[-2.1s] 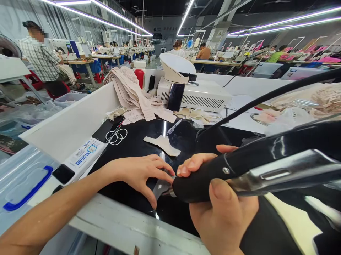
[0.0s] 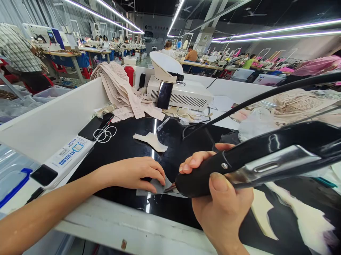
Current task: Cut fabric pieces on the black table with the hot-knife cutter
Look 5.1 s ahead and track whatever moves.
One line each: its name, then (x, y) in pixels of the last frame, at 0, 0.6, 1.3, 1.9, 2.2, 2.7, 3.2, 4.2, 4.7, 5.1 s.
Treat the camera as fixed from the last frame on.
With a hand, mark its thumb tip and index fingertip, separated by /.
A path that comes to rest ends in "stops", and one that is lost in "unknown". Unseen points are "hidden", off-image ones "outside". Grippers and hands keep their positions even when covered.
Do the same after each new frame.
black hot-knife cutter: (261, 159) (260, 160) (256, 156) (239, 160) (246, 158) (284, 161) (290, 166) (316, 172) (312, 172) (299, 146)
sheer mesh fabric piece: (159, 186) (159, 186) (162, 182) (160, 182) (160, 183) (162, 188) (163, 187) (167, 188) (164, 190) (162, 187)
left hand: (158, 193)/(166, 191) (158, 195)/(165, 190) (154, 201)/(164, 191) (153, 199)/(163, 191) (155, 200)/(160, 193) (159, 206)/(168, 197) (158, 205)/(169, 200) (156, 203)/(168, 199) (158, 191)/(169, 190) (156, 179)/(155, 177)
right hand: (210, 165)/(216, 148) (204, 163)/(212, 150) (208, 160)/(217, 147) (199, 166)/(205, 149) (203, 161)/(209, 148) (222, 161)/(234, 148) (224, 162)/(235, 152) (244, 165)/(254, 154) (238, 163)/(246, 153) (238, 155)/(237, 148)

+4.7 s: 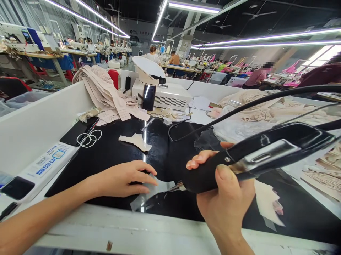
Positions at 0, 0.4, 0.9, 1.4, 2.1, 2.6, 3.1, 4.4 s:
black hot-knife cutter: (258, 157) (251, 137) (264, 139) stops
sheer mesh fabric piece: (153, 189) (152, 187) (150, 180) (142, 147) (139, 140) (137, 139) (134, 141) hidden
left hand: (149, 191)/(159, 189) (147, 179)/(145, 177) (146, 171)/(145, 174) (140, 152)/(143, 143) (135, 137)/(141, 132) (133, 137)/(138, 131) (151, 162)/(157, 163) (215, 218)/(212, 205)
right hand: (212, 155)/(219, 146) (212, 148)/(213, 143) (165, 171)/(157, 160) (149, 151)/(145, 155) (145, 142)/(142, 146) (135, 158)/(132, 157) (225, 206)/(216, 208) (236, 174)/(227, 179)

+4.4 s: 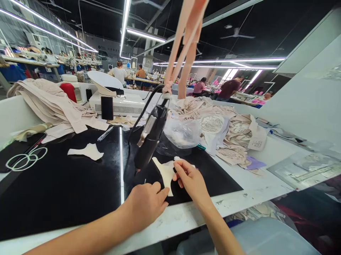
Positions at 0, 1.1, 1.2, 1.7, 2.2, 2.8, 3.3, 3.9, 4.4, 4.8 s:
sheer mesh fabric piece: (168, 171) (143, 199) (131, 200) (102, 192) (98, 193) (97, 194) (96, 191) (100, 202) (99, 194) (110, 187)
left hand: (165, 203)/(165, 193) (149, 180)/(149, 187) (143, 184)/(140, 185) (109, 180)/(111, 178) (105, 183)/(107, 180) (101, 185)/(94, 185) (95, 182)/(89, 183) (102, 192)/(102, 194) (101, 181)/(104, 181) (100, 192)/(109, 193)
right hand: (172, 161)/(171, 167) (162, 178)/(153, 186) (145, 178)/(141, 182) (122, 188)/(122, 182) (111, 192)/(107, 196) (116, 190)/(114, 196) (117, 189)/(117, 198) (117, 178)/(114, 183) (116, 185)/(115, 193) (122, 186)/(116, 191)

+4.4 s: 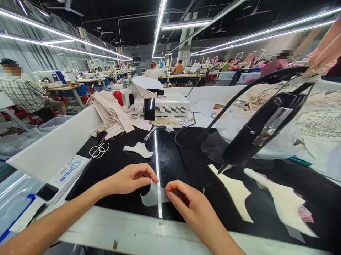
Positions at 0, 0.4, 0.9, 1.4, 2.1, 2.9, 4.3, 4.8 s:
sheer mesh fabric piece: (155, 195) (163, 190) (164, 191) (166, 192) (166, 192) (152, 184) stops
sheer mesh fabric piece: hidden hidden (282, 198) (281, 205) (311, 204) (171, 201) (160, 176) (158, 186)
left hand: (153, 182)/(155, 183) (151, 192)/(159, 196) (146, 196)/(152, 192) (146, 194)/(151, 191) (147, 194)/(151, 192) (171, 215)/(172, 198) (153, 158)/(143, 175) (150, 162)/(147, 173)
right hand: (167, 190)/(166, 198) (172, 192)/(166, 195) (277, 212)/(264, 211) (264, 187)/(270, 191) (311, 181)/(303, 193) (170, 187)/(170, 200) unknown

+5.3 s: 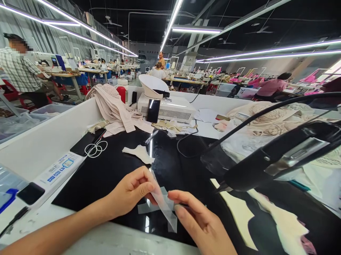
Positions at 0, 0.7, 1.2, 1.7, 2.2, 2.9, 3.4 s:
sheer mesh fabric piece: (153, 205) (153, 205) (153, 205) (153, 205) (153, 205) (165, 197) (163, 198)
sheer mesh fabric piece: (164, 203) (173, 199) (161, 214) (161, 203) (165, 200) (164, 197) (162, 199)
left hand: (157, 182)/(152, 190) (162, 193)/(154, 200) (163, 194)/(162, 189) (165, 195)/(155, 202) (159, 194)/(155, 191) (157, 194)/(154, 203) (156, 196)/(154, 203)

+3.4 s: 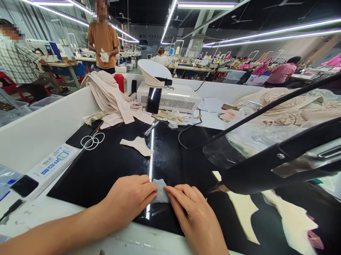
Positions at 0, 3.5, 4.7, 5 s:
black hot-knife cutter: (288, 160) (243, 152) (248, 150) (242, 150)
sheer mesh fabric piece: (160, 192) (169, 199) stops
sheer mesh fabric piece: (160, 191) (176, 199) (173, 201) (173, 201)
left hand: (154, 188)/(153, 194) (178, 219)/(164, 201) (175, 216)/(164, 203) (174, 216)/(164, 204)
right hand: (172, 192)/(164, 188) (204, 148)/(226, 136) (198, 147)/(220, 135) (194, 147)/(216, 137)

